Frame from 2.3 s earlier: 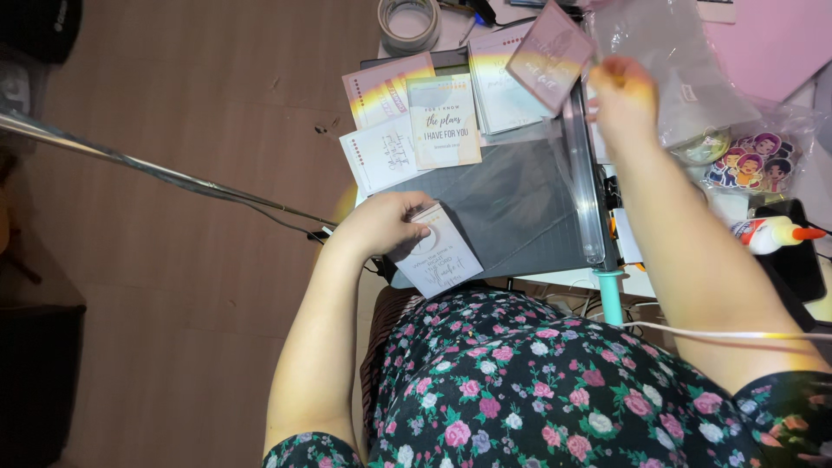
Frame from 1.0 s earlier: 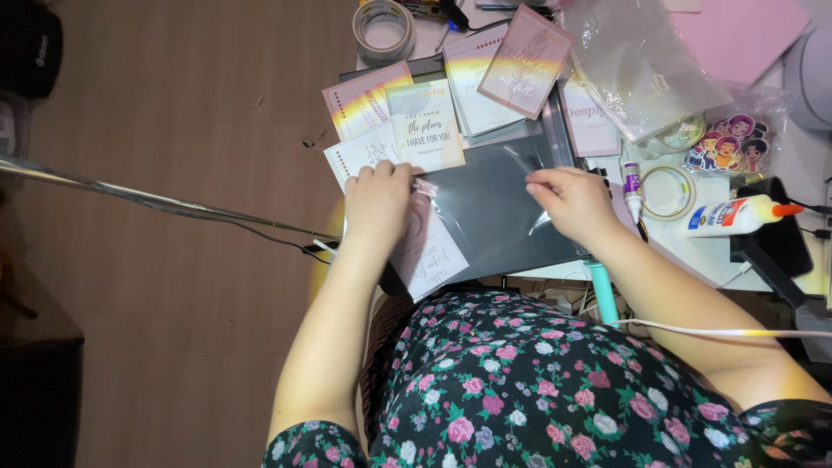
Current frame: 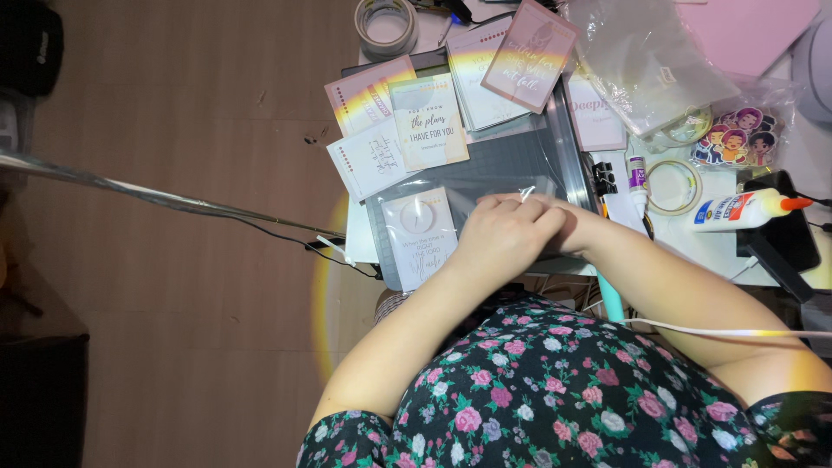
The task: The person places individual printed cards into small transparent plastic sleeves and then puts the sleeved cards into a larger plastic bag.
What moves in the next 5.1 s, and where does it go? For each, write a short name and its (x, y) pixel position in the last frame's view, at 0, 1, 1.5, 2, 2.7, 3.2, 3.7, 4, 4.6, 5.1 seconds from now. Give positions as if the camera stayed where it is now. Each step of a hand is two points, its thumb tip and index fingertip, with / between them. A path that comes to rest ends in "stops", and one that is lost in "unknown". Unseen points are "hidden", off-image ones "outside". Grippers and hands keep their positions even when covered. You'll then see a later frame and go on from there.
white card with clock print: (421, 238) (404, 230) (435, 222) (450, 213) (515, 210) (522, 196) (494, 224) (494, 230) (490, 198) (499, 199)
clear plastic sleeve: (468, 224) (466, 222) (483, 220) (484, 227) (465, 210) (472, 177) (464, 182) (474, 184) (491, 178) (508, 196)
left hand: (551, 217)/(549, 218) (389, 233)/(376, 213) (405, 213)/(407, 191) (389, 203)/(393, 185) (356, 177)/(365, 173) (375, 214)/(414, 195) (428, 206)/(433, 197) (429, 204)/(430, 190) (471, 216)/(468, 208) (475, 216)/(472, 208)
right hand: (521, 226)/(505, 223) (470, 228)/(448, 213) (502, 213)/(489, 192) (523, 211)/(498, 188) (549, 206)/(550, 187) (553, 203)/(568, 159) (542, 220)/(542, 202) (535, 239)/(527, 220) (520, 230)/(514, 219) (541, 224)/(528, 218)

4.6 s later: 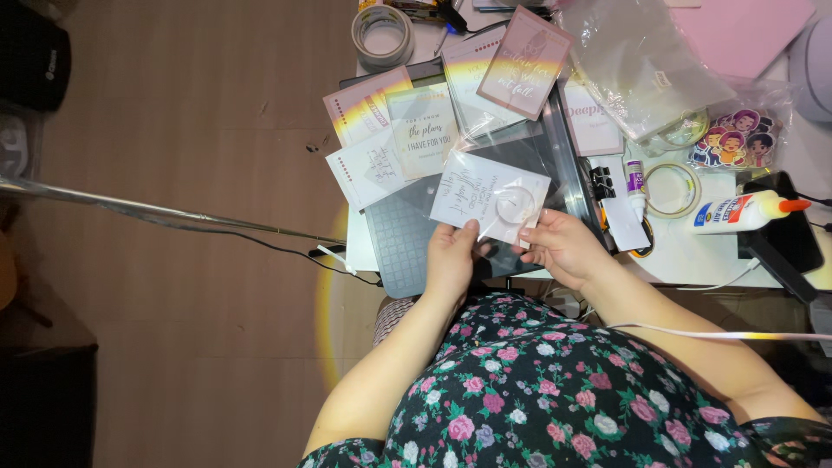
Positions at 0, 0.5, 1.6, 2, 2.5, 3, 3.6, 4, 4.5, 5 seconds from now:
white card with clock print: (490, 199) (498, 200) (489, 188) (494, 186) (479, 185) (404, 186) (409, 196) (445, 220) (449, 228) (441, 202)
clear plastic sleeve: (491, 179) (508, 197) (524, 207) (532, 196) (524, 197) (458, 173) (459, 180) (477, 191) (481, 193) (481, 185)
left hand: (472, 217)/(468, 209) (475, 218)/(473, 209) (515, 244)/(510, 235) (469, 208)/(463, 196) (494, 219)/(491, 214) (438, 210)/(438, 206) (435, 219)/(429, 209) (395, 229)/(391, 211) (404, 222)/(401, 210) (396, 203)/(397, 197)
right hand: (521, 231)/(515, 220) (542, 225)/(529, 219) (526, 228)/(523, 218) (533, 221)/(532, 213) (522, 216)/(518, 206) (598, 170)/(556, 175) (546, 195)/(537, 174) (567, 189)/(561, 176) (570, 184)/(563, 174) (566, 156)/(569, 142)

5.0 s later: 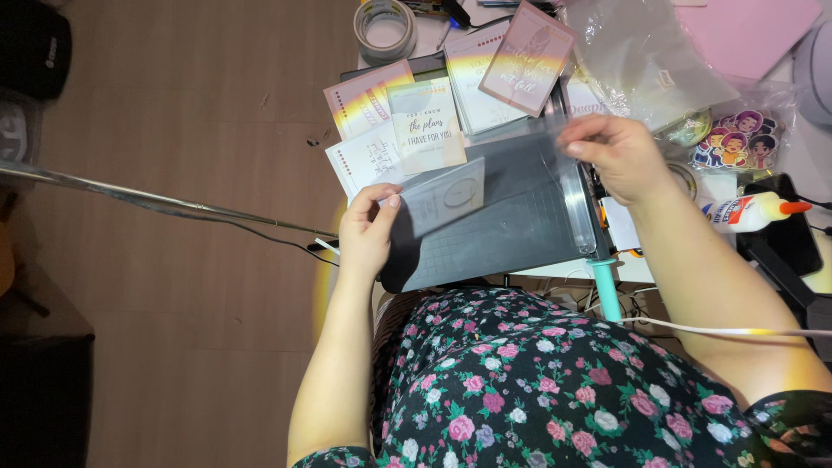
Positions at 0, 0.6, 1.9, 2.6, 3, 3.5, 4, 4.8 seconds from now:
white card with clock print: (442, 199) (439, 219) (435, 208) (435, 208) (435, 208) (435, 208) (435, 208) (465, 227)
clear plastic sleeve: (481, 182) (477, 226) (474, 202) (472, 197) (472, 192) (472, 192) (472, 192) (466, 170)
left hand: (396, 199)/(397, 193) (422, 271)/(427, 263) (414, 246)/(404, 254) (472, 256)/(469, 222) (471, 262)/(460, 219) (438, 261)/(410, 216) (437, 249)/(415, 207) (453, 227)/(449, 220)
right hand: (567, 152)/(570, 139) (552, 234)/(547, 200) (532, 195)/(543, 197) (518, 198)/(517, 171) (472, 264)/(471, 205) (490, 249)/(495, 189) (501, 214)/(505, 208) (522, 183)/(516, 166)

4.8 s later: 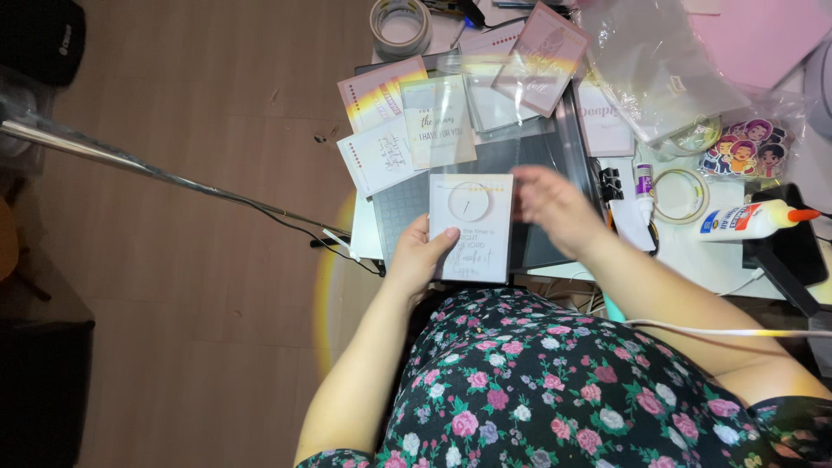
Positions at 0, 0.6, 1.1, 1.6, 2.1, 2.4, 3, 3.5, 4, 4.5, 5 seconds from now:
white card with clock print: (471, 227) (489, 224) (459, 229) (459, 229) (465, 241) (473, 240) (461, 245) (457, 245) stops
clear plastic sleeve: (473, 172) (459, 183) (434, 193) (434, 193) (455, 197) (472, 198) (479, 210) (484, 203) (461, 211) stops
bag of clear plastic sleeves: (662, 70) (662, 70) (662, 70) (662, 70) (662, 70) (662, 70) (652, 45) (698, 4) (580, 113) (638, 108) (651, 107)
left hand: (458, 227)/(454, 220) (415, 225)/(409, 200) (415, 228)/(396, 204) (470, 252)/(447, 207) (454, 263)/(436, 205) (460, 247)/(464, 202) (474, 280)/(489, 246) (478, 290)/(497, 245) (466, 151)/(489, 157) (578, 145)/(564, 122) (575, 134)/(569, 141)
right hand: (528, 186)/(522, 169) (506, 213)/(508, 210) (505, 221)/(509, 199) (467, 241)/(463, 200) (530, 199)/(528, 182) (634, 133)/(640, 127) (611, 91)/(615, 85) (724, 36)/(727, 10) (660, 88)/(647, 89) (699, 100)/(703, 105) (698, 120)/(699, 123)

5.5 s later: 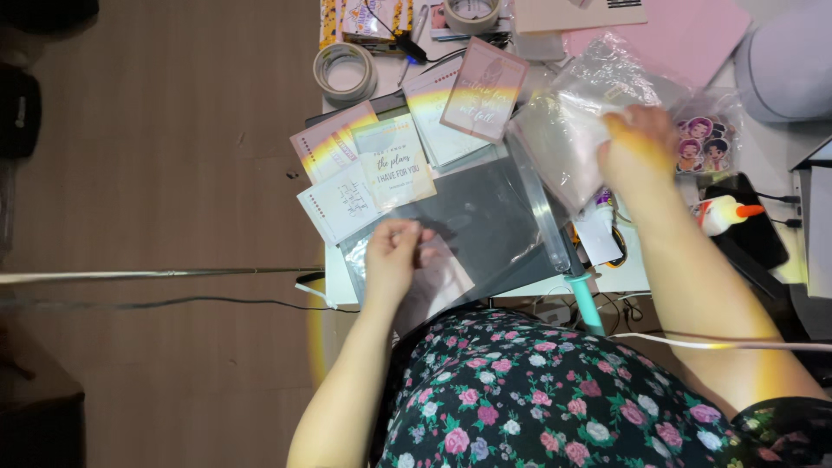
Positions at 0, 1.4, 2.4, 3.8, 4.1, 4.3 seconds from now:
bag of clear plastic sleeves: (595, 124) (565, 128) stops
clear plastic sleeve: hidden (409, 242) (349, 251) (429, 290) (386, 299) (439, 313)
left hand: (417, 226)/(418, 225) (440, 287)/(437, 269) (427, 271)/(426, 248) (421, 295)/(433, 276) (365, 304)/(367, 279) (400, 317)/(402, 311)
right hand: (604, 145)/(603, 125) (453, 265)/(416, 240) (450, 230)/(448, 230) (502, 86)/(507, 45) (487, 154)/(489, 137) (487, 193)/(494, 154)

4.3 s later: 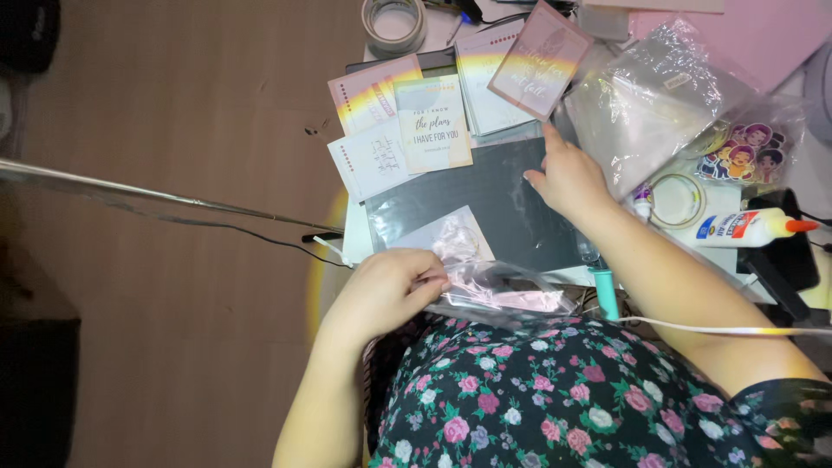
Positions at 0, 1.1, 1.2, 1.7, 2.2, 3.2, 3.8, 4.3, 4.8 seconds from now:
clear plastic sleeve: (468, 208) (475, 208) (475, 209) (477, 228) stops
clear plastic sleeve: (481, 286) (473, 294) (473, 295) (461, 272) (456, 229) (493, 205) (492, 209) (495, 196) (485, 204)
pink card with feather print: (541, 60) (541, 60) (541, 60) (541, 60) (536, 53) (545, 88) (530, 137) (535, 146) (504, 201)
left hand: (439, 286)/(441, 280) (455, 293)/(449, 288) (455, 292)/(449, 289) (438, 268)/(434, 267) (432, 250)/(424, 199) (457, 206)/(457, 167) (453, 198)/(452, 171) (452, 182)/(450, 169) (486, 165)/(486, 162)
right hand: (531, 172)/(545, 132) (535, 168)/(542, 118) (536, 166)/(546, 116) (554, 120)/(557, 92) (562, 49)/outside (605, 95)/(613, 76) (588, 130)/(591, 113) (591, 142)/(595, 125) (550, 197)/(548, 185)

